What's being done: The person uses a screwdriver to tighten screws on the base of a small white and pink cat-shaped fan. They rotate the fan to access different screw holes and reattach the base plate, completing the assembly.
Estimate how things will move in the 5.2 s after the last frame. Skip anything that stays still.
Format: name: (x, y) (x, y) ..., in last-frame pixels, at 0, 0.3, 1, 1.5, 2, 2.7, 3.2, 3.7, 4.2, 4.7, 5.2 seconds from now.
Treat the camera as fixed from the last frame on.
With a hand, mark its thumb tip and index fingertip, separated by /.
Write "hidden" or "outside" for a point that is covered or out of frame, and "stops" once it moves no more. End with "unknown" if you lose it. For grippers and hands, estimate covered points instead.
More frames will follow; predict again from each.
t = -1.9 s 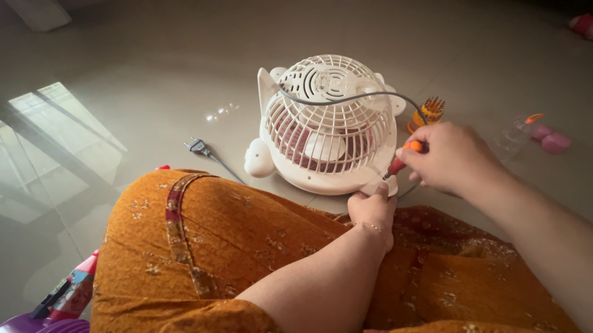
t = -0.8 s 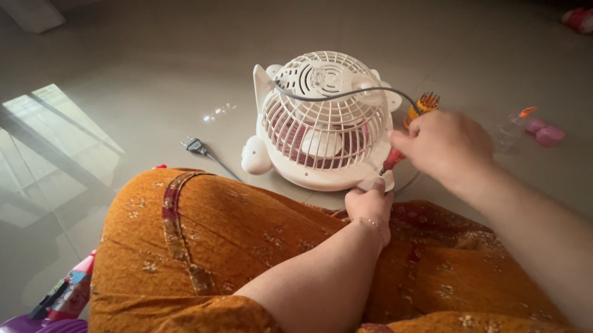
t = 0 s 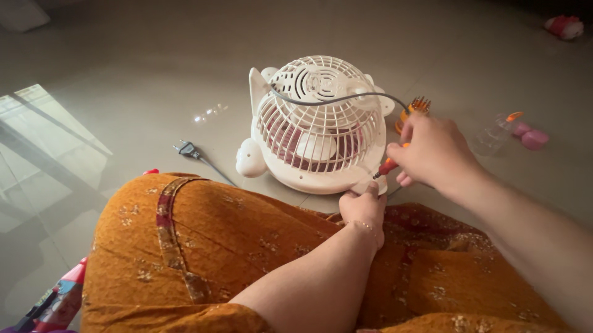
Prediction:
white and pink cat-shaped fan: (319, 128) (318, 128) (319, 127) (320, 126) (323, 123) (332, 120) (321, 106) (313, 93) (314, 105) (325, 114) (325, 113)
red and orange screwdriver: (391, 163) (390, 157) (389, 162) (390, 156) (390, 168) (384, 170) (452, 124) (483, 156) (440, 141) (464, 132) (375, 147)
left hand: (374, 183)/(372, 180) (374, 183)/(372, 181) (375, 183)/(373, 181) (375, 182)/(373, 182) (372, 181)/(372, 179) (371, 181)/(373, 182) (312, 166)/(313, 169) (308, 127)/(310, 145) (336, 146)/(328, 147) (350, 166)/(336, 160) (353, 162)/(340, 172)
right hand: (389, 147)/(397, 142) (383, 160)/(380, 151) (383, 149)/(399, 150) (392, 157)/(385, 146) (388, 152)/(409, 167) (387, 153)/(392, 169) (466, 126)/(467, 128) (460, 146)/(464, 152) (419, 148)/(438, 149) (437, 131)/(440, 134) (357, 159)/(364, 167)

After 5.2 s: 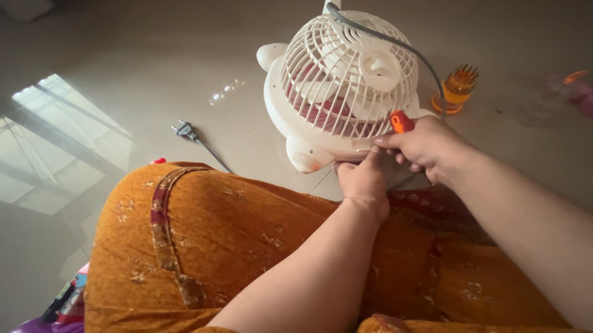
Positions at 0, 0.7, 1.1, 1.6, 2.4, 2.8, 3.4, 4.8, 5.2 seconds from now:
white and pink cat-shaped fan: (343, 89) (341, 87) (339, 86) (342, 88) (348, 89) (349, 89) (352, 88) stops
red and orange screwdriver: (402, 125) (400, 116) (400, 117) (441, 92) (399, 157) (401, 156) (411, 133) (414, 132) (418, 125)
left hand: (377, 144)/(362, 154) (376, 144)/(359, 148) (349, 139)/(345, 144) (342, 142)/(339, 150) (344, 145)/(342, 149) (346, 146)/(340, 148) (348, 145)/(337, 146) (361, 144)/(345, 150) (356, 143)/(347, 148)
right hand: (381, 140)/(390, 148) (375, 140)/(393, 143) (369, 139)/(393, 141) (424, 105)/(420, 105) (385, 162)/(374, 141) (387, 162)/(374, 142) (389, 143)/(403, 137) (384, 142)/(396, 146) (388, 139)/(405, 148)

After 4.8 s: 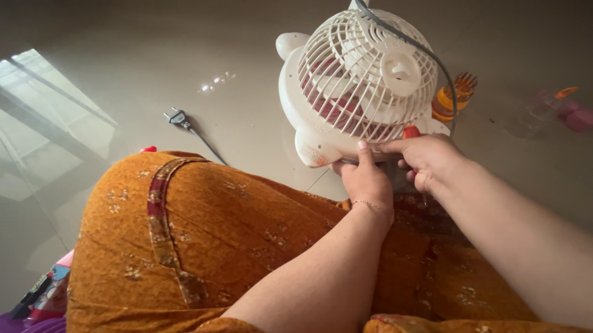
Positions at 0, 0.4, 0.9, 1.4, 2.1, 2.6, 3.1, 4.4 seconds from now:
red and orange screwdriver: (412, 135) (418, 128) (409, 128) (415, 124) (442, 139) (409, 119) (410, 120) (399, 128)
right hand: (381, 143)/(393, 148) (387, 140)/(403, 150) (380, 144)/(399, 153) (380, 135)/(396, 144) (426, 103)/(421, 116) (402, 112)/(406, 111) (401, 113)/(407, 113) (383, 114)/(396, 112)

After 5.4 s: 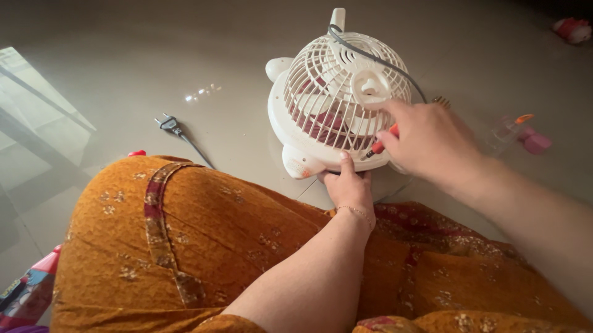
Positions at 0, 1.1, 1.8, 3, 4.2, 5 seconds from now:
right hand: (380, 135)/(387, 130) (384, 144)/(383, 130) (371, 131)/(376, 127) (391, 132)/(397, 138) (387, 130)/(384, 110) (370, 129)/(389, 119)

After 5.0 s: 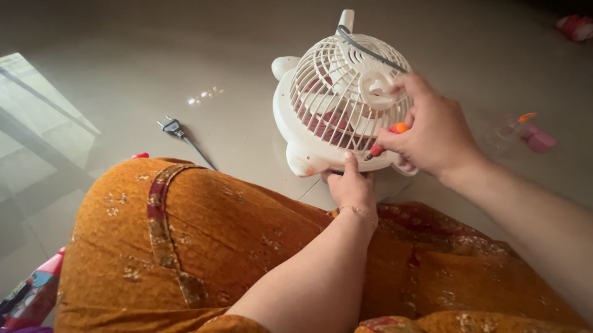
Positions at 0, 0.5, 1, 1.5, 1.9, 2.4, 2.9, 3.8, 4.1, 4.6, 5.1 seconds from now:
red and orange screwdriver: (384, 143) (388, 137) (386, 143) (388, 141) (395, 143) (393, 144) (392, 144) (391, 150) (397, 126) (393, 131) (385, 136)
right hand: (372, 128)/(391, 119) (395, 128)/(387, 122) (395, 128)/(416, 142) (387, 122)/(389, 126) (397, 129)/(397, 131) (390, 126)/(410, 137) (389, 135)/(395, 145) (384, 155)/(389, 148) (398, 141)/(388, 129) (393, 145)/(384, 134) (375, 149)/(378, 140)

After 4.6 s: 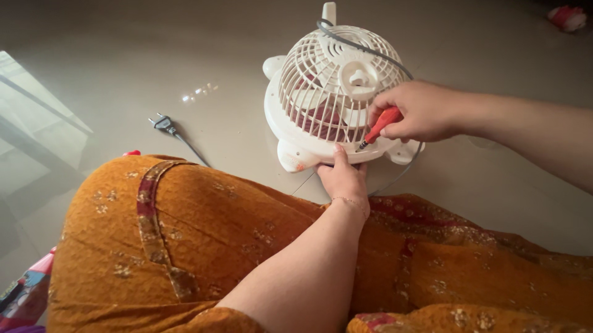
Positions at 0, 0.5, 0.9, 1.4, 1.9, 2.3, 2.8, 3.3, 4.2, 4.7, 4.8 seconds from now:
white and pink cat-shaped fan: (335, 95) (340, 95) (341, 95) (341, 92) (318, 85) (319, 78) (300, 79) (304, 90) (328, 78) (351, 86) (352, 86)
red and orange screwdriver: (384, 122) (376, 128) (371, 133) (402, 108) (480, 119) (462, 126) (468, 135) (465, 133) (467, 132) (492, 127) (491, 126)
left hand: (335, 146)/(323, 147) (338, 146)/(320, 149) (338, 145)/(326, 150) (319, 126)/(303, 143) (306, 112)/(296, 137) (286, 120)/(285, 126) (263, 122)/(272, 123) (282, 141)/(292, 139) (310, 136)/(311, 128) (319, 137)/(323, 129) (319, 137)/(323, 129)
right hand: (384, 137)/(375, 126) (366, 140)/(369, 132) (369, 128)/(374, 142) (389, 110)/(394, 116) (467, 133)/(476, 133) (458, 136)/(470, 130) (455, 148)/(463, 144) (456, 141)/(465, 139) (454, 97)/(458, 92) (470, 112)/(471, 107) (467, 115)/(469, 109)

